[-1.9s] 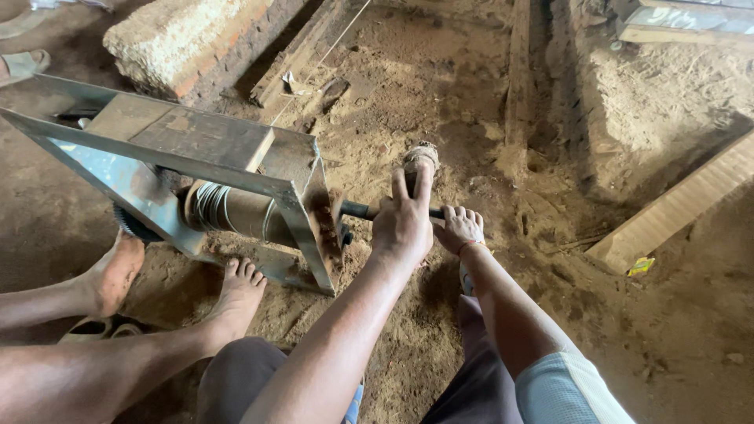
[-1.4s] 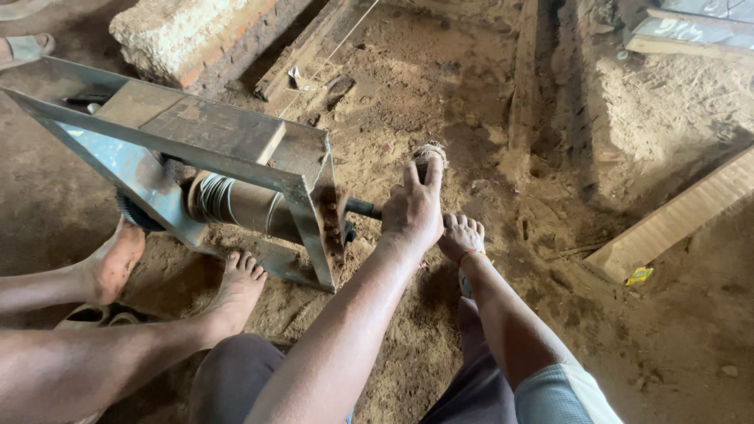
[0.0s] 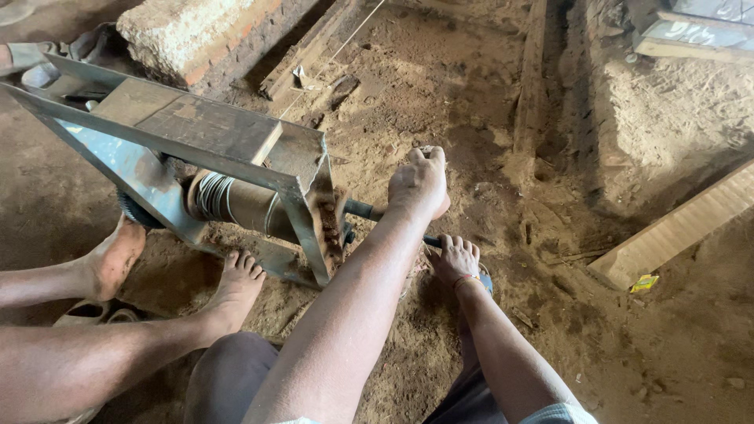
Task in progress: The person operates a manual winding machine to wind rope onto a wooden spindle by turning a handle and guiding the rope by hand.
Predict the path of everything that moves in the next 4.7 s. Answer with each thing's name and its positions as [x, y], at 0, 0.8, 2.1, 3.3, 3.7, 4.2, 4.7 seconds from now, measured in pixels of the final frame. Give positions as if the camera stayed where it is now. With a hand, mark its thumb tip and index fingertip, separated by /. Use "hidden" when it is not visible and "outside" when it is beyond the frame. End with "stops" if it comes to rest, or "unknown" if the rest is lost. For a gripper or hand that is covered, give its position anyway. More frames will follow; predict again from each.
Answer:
left hand: [428, 194]/[429, 152] [429, 196]/[428, 153] [439, 181]/[432, 155] [428, 226]/[423, 171] stops
right hand: [427, 252]/[442, 236] [427, 253]/[441, 238] [429, 260]/[441, 256] [434, 264]/[445, 252] stops

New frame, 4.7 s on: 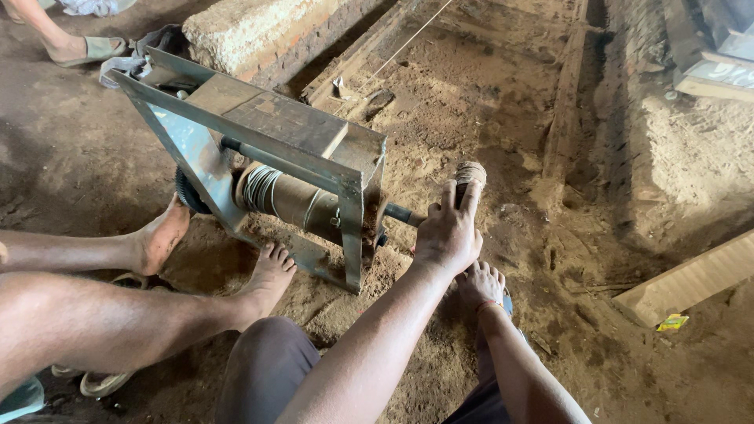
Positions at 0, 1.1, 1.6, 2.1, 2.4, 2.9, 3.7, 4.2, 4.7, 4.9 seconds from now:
left hand: [472, 230]/[471, 178] [473, 228]/[470, 177] [475, 228]/[470, 177] [466, 224]/[471, 171] [465, 220]/[472, 170] [467, 213]/[469, 166] stops
right hand: [456, 272]/[470, 262] [457, 272]/[470, 261] [457, 272]/[471, 261] [452, 277]/[462, 270] [450, 279]/[461, 275] stops

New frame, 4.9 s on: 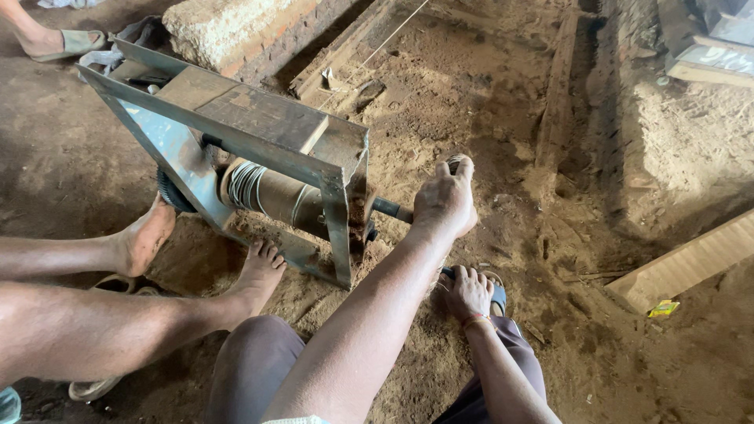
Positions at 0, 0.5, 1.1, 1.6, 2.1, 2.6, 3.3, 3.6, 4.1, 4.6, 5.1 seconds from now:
left hand: [463, 203]/[461, 154] [460, 204]/[459, 155] [461, 205]/[460, 156] [464, 197]/[461, 155] [463, 200]/[456, 164] [450, 232]/[446, 177] [454, 231]/[449, 175] [455, 227]/[450, 172] [459, 212]/[452, 154] [464, 212]/[454, 158] [480, 202]/[464, 155]
right hand: [444, 277]/[455, 271] [445, 276]/[456, 271] [445, 277]/[455, 272] [442, 281]/[454, 279] [440, 282]/[451, 279] [441, 280]/[452, 277] [442, 283]/[453, 278] [441, 283]/[453, 279] [443, 286]/[452, 285] [444, 296]/[453, 279] [449, 292]/[455, 286]

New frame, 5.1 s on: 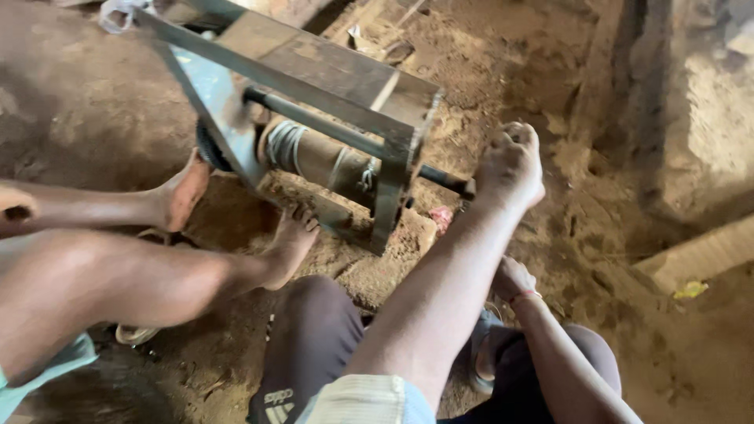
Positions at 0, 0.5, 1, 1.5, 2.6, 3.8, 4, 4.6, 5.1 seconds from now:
rope-wrapped winch crank with metal handle: [491, 198] [482, 198] [481, 184] [483, 190] [490, 209] [497, 211] [500, 212] [504, 209] [508, 207]
left hand: [532, 176]/[518, 125] [512, 174]/[513, 122] [517, 148]/[518, 107] [492, 184]/[503, 138] [514, 181]/[520, 130] [524, 181]/[522, 129] [524, 175]/[523, 129] [531, 173]/[529, 130] [534, 168]/[527, 131]
right hand: [479, 268]/[483, 262] [475, 264]/[480, 264] [467, 247]/[478, 255] [465, 250]/[480, 260] [478, 285]/[491, 289] [497, 295]/[497, 281] [504, 294]/[501, 276] [518, 297]/[520, 293] [526, 295]/[525, 288]

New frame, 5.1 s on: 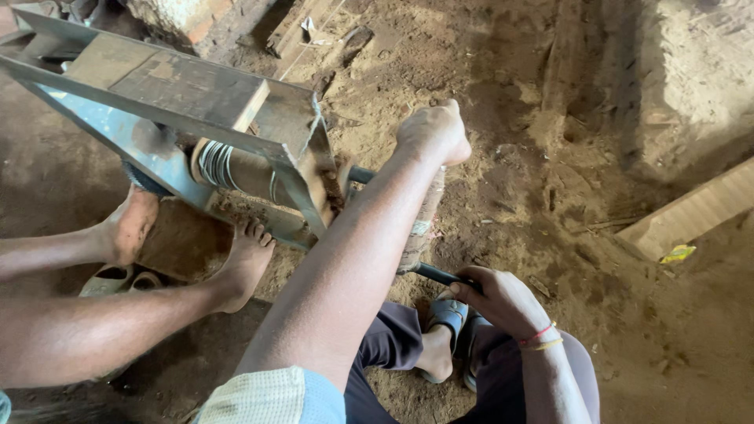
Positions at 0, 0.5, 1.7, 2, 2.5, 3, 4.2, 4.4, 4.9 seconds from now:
left hand: [446, 150]/[439, 110] [443, 147]/[440, 110] [450, 141]/[446, 130] [449, 138]/[443, 126] [450, 149]/[429, 106] [424, 177]/[416, 118] [444, 158]/[431, 113] [445, 157]/[430, 114] [446, 165]/[432, 119]
right hand: [454, 289]/[459, 280] [452, 289]/[456, 280] [458, 286]/[460, 274] [460, 285]/[465, 285] [440, 283]/[451, 283] [446, 282]/[454, 279] [489, 257]/[484, 255] [490, 257]/[486, 260] [485, 255]/[483, 262]

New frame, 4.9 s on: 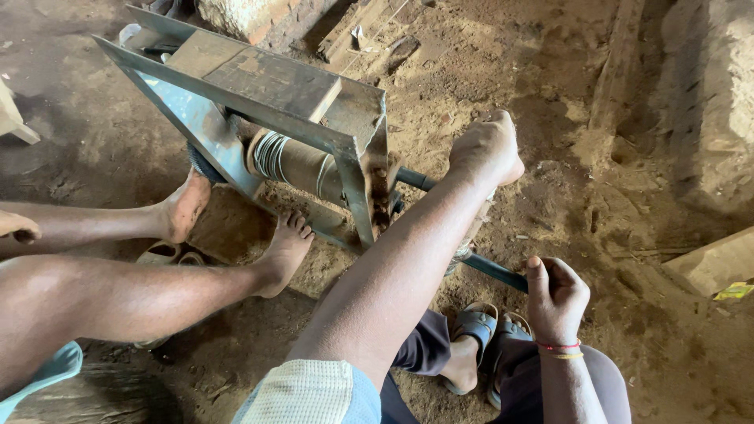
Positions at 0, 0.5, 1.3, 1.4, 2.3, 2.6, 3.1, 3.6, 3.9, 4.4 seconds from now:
rope-wrapped winch crank with metal handle: [474, 200] [473, 199] [471, 201] [471, 201] [486, 198] [481, 195] [480, 196] [483, 189] [479, 196] [465, 186]
left hand: [502, 164]/[491, 118] [500, 161]/[490, 117] [492, 149]/[487, 104] [490, 150]/[485, 105] [508, 149]/[500, 124] [511, 148]/[499, 121] [508, 200]/[477, 153] [462, 267]/[446, 228] [445, 266]/[455, 240] [438, 249]/[438, 252]
right hand: [533, 258]/[529, 265] [527, 257]/[525, 262] [536, 257]/[531, 261] [531, 259]/[528, 260] [596, 250]/[577, 242] [593, 252]/[572, 245] [588, 254]/[567, 247] [589, 252]/[568, 246] [586, 254]/[567, 248] [529, 220]/[562, 199]

